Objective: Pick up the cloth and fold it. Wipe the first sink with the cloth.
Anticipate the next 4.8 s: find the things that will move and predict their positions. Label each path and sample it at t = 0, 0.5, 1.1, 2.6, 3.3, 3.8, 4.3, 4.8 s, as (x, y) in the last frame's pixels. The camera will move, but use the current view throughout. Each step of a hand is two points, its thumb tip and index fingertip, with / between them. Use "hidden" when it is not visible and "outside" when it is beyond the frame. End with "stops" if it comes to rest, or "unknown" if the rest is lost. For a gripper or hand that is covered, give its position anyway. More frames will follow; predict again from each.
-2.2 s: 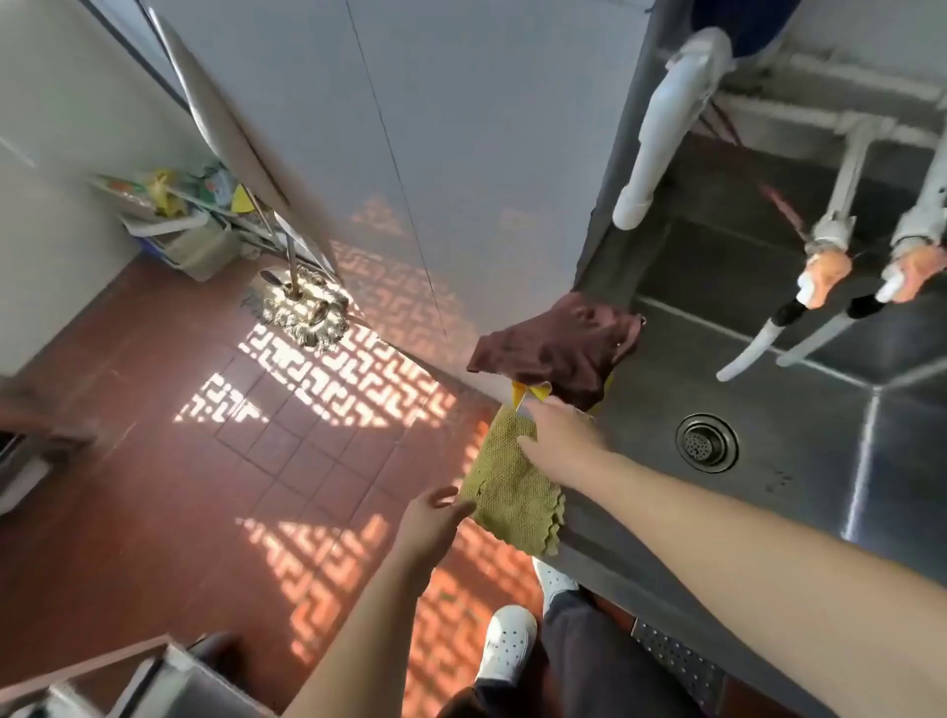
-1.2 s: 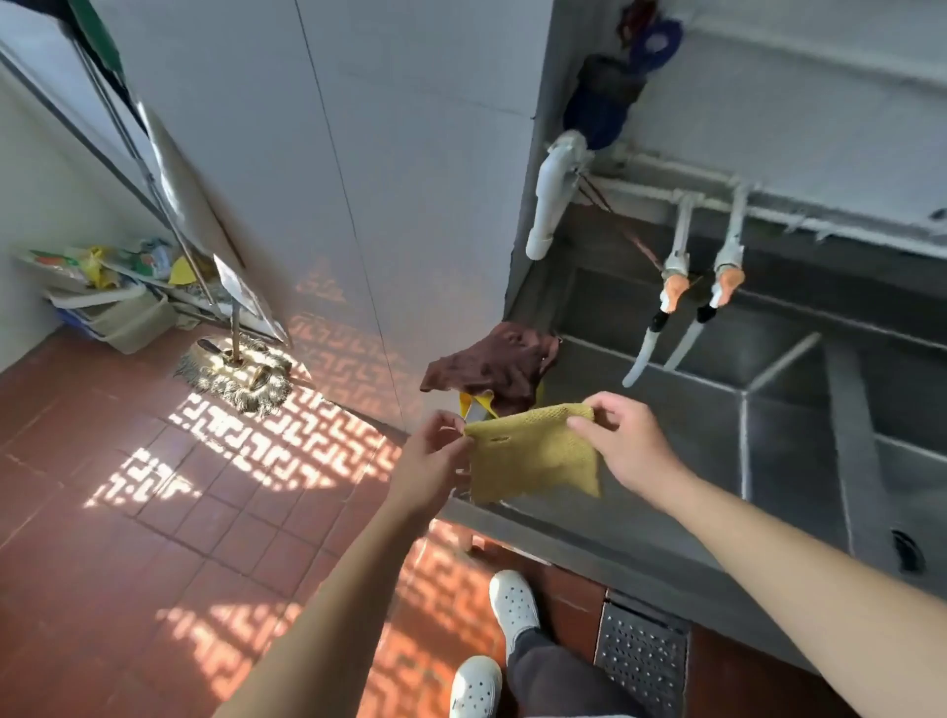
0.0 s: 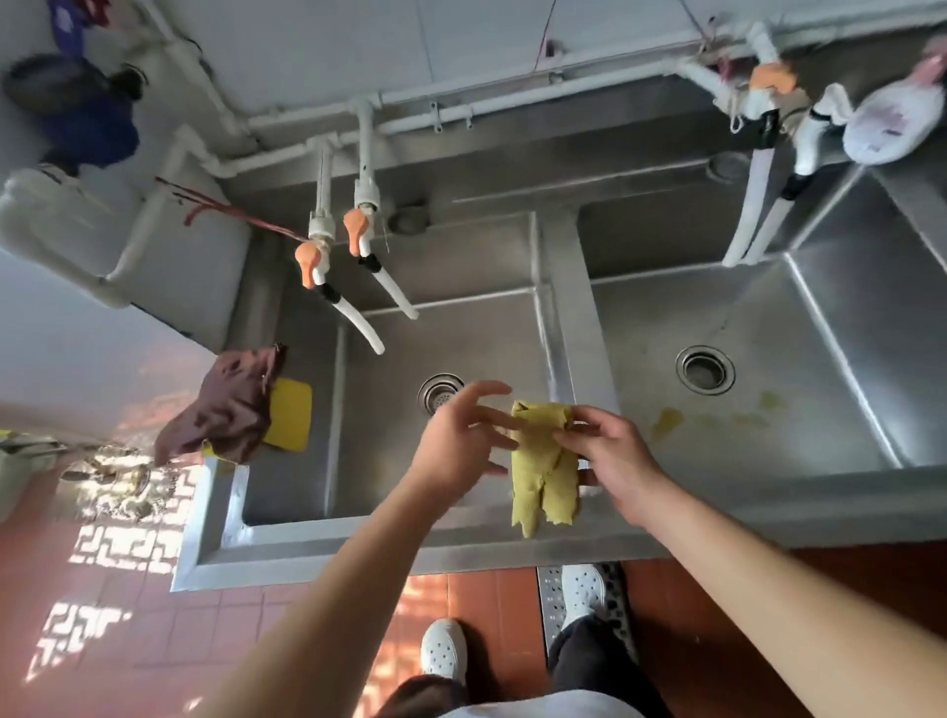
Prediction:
yellow-green cleaning cloth: (543, 465) (519, 421) (488, 392) (523, 310) (530, 410) (543, 486) (548, 506) (518, 494)
left hand: (479, 438)/(513, 396) (501, 406)/(500, 394) (472, 396)/(464, 369) (525, 331)/(522, 303) (538, 437)/(546, 407) (555, 504)/(559, 502) (547, 505)/(541, 510) (500, 500)/(521, 488)
right hand: (548, 435)/(544, 417) (525, 387)/(512, 379) (498, 393)/(487, 385) (552, 280)/(557, 252) (550, 279)/(556, 253) (556, 283)/(557, 260) (555, 287)/(548, 276) (508, 396)/(518, 378)

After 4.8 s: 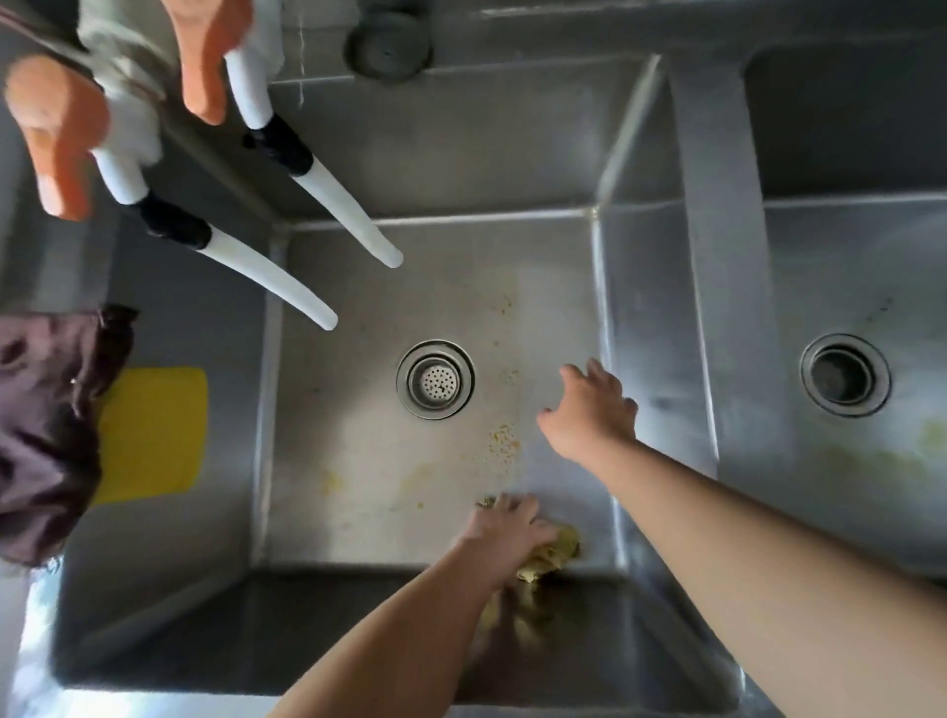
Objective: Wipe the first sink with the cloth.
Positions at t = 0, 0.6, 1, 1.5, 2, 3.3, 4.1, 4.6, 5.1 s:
yellow-green cleaning cloth: (542, 543) (492, 289) (500, 243) (501, 374) (519, 527) (480, 561) (466, 271) (357, 398) (412, 559)
left hand: (516, 554)/(546, 532) (472, 301)/(489, 269) (523, 285)/(517, 238) (515, 426)/(521, 373) (504, 580)/(537, 535) (359, 497)/(351, 448) (373, 476)/(344, 426) (349, 478)/(325, 429) (292, 495)/(285, 449)
right hand: (548, 409)/(563, 372) (565, 415)/(552, 340) (558, 422)/(551, 340) (554, 426)/(551, 351) (574, 473)/(562, 417) (497, 556)/(478, 552) (445, 308)/(450, 255) (387, 409)/(351, 393) (441, 563)/(413, 555)

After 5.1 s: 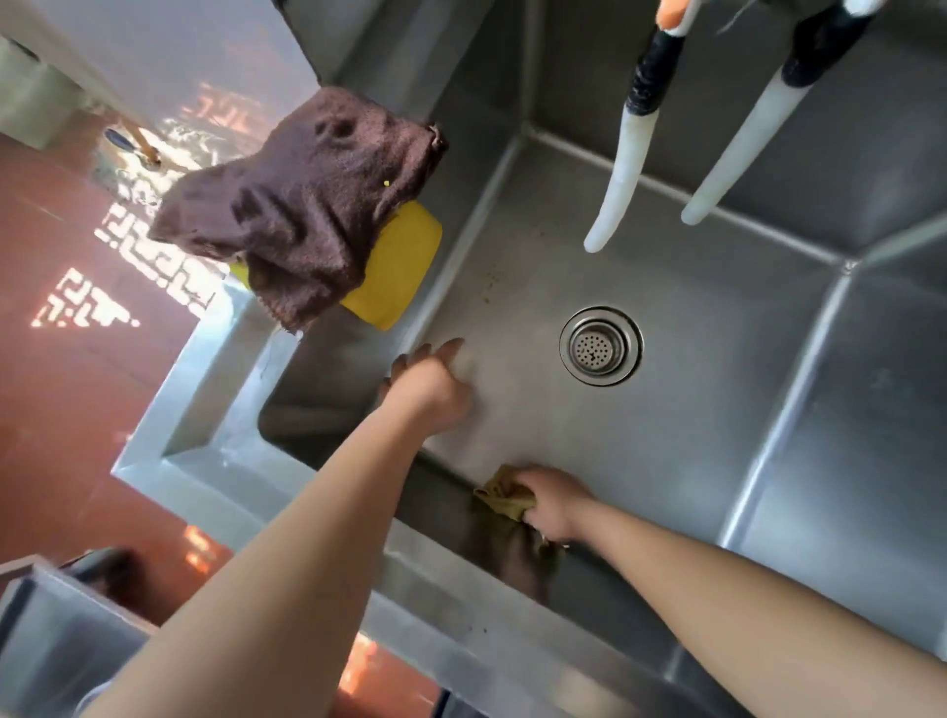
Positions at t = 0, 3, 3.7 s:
yellow-green cleaning cloth: (506, 493) (516, 178) (459, 343)
left hand: (457, 383)/(458, 338) (546, 236)/(552, 206) (438, 366)/(494, 353)
right hand: (537, 511)/(505, 489) (577, 443)/(675, 381) (578, 446)/(666, 394)

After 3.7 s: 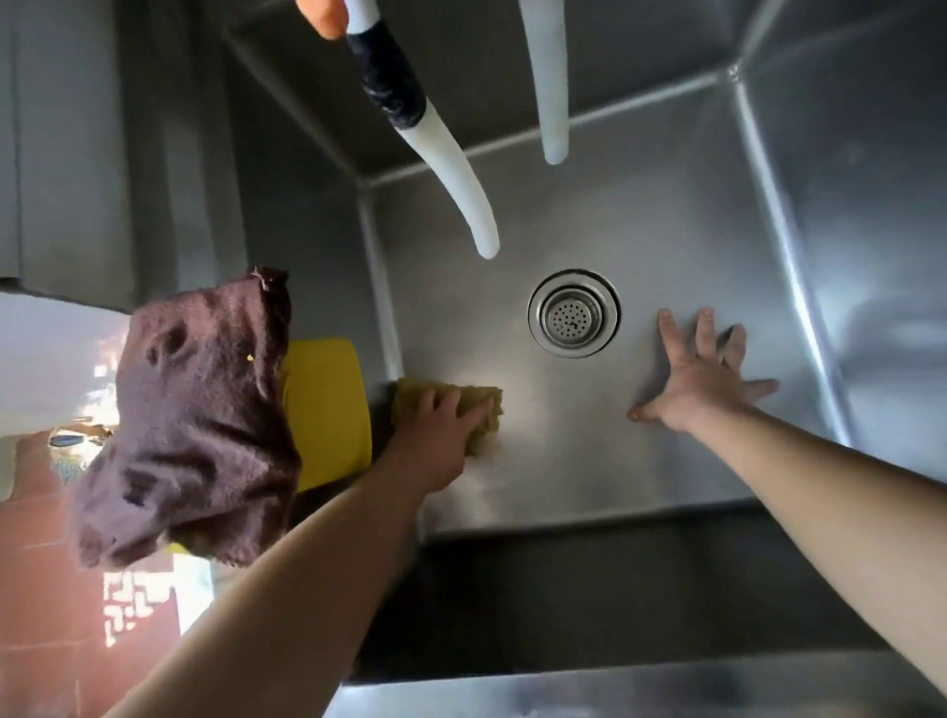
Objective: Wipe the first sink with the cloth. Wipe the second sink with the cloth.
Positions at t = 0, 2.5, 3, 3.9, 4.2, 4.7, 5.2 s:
yellow-green cleaning cloth: (450, 409) (445, 512) (502, 531) (822, 499) (765, 508) (891, 467) outside
left hand: (448, 443)/(487, 392) (452, 507)/(455, 494) (492, 526)/(528, 527) (830, 472)/(837, 491) (785, 511)/(793, 485) (881, 466)/(901, 420) unknown
right hand: (625, 420)/(665, 311) (685, 550)/(690, 519) outside outside outside outside unknown

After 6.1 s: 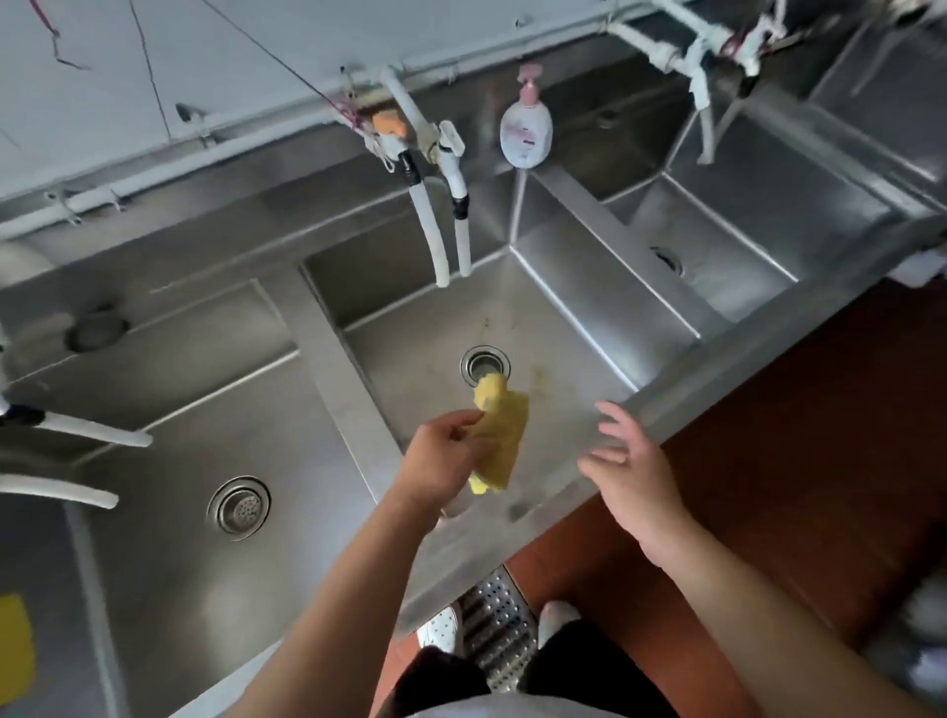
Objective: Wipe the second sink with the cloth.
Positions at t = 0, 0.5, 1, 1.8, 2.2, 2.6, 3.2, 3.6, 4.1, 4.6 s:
yellow-green cleaning cloth: (499, 432) (580, 358) (558, 303) (510, 287) (573, 380) (547, 319) (507, 259) (580, 340) (597, 408) (543, 366)
left hand: (490, 448)/(499, 423) (578, 367)/(566, 332) (553, 316)/(551, 312) (518, 301)/(515, 294) (579, 394)/(581, 389) (547, 324)/(537, 321) (514, 272)/(517, 263) (582, 353)/(588, 348) (596, 403)/(596, 408) (526, 360)/(535, 359)
right hand: (582, 459)/(588, 408) (576, 371)/(568, 359) (573, 295)/(560, 283) (587, 264)/(570, 258) (589, 262)/(584, 263) (589, 264)/(579, 262) (588, 263)/(580, 263) (589, 264)/(580, 263) (594, 304)/(572, 291) (554, 376)/(529, 351)

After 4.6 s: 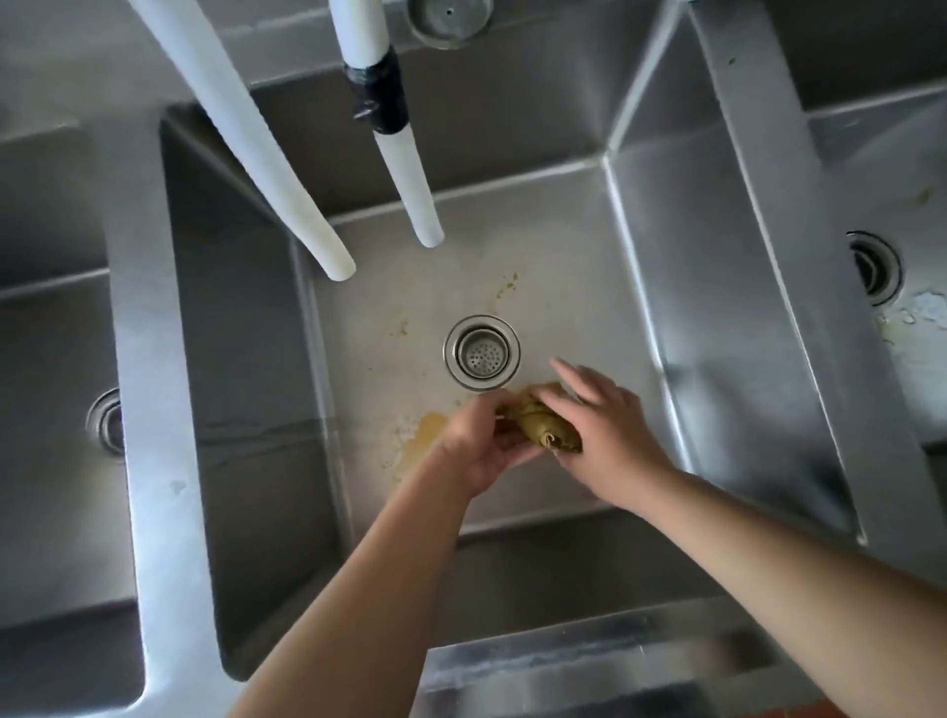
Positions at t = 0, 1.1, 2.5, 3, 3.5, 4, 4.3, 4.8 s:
yellow-green cleaning cloth: (543, 422) (528, 323) (476, 237) (515, 374) (499, 507) (422, 248) (395, 309) (497, 506)
left hand: (520, 400)/(534, 405) (471, 479)/(447, 458) (457, 471)/(417, 454) (463, 467)/(413, 451) (435, 447)/(392, 433) (259, 391)/(251, 329) (210, 391)/(165, 321) (197, 399)/(161, 323)
right hand: (554, 445)/(532, 385) (549, 336)/(515, 326) (495, 239)/(477, 223) (532, 380)/(513, 365) (509, 502)/(483, 504) (427, 243)/(423, 245) (406, 324)/(389, 311) (508, 510)/(501, 497)

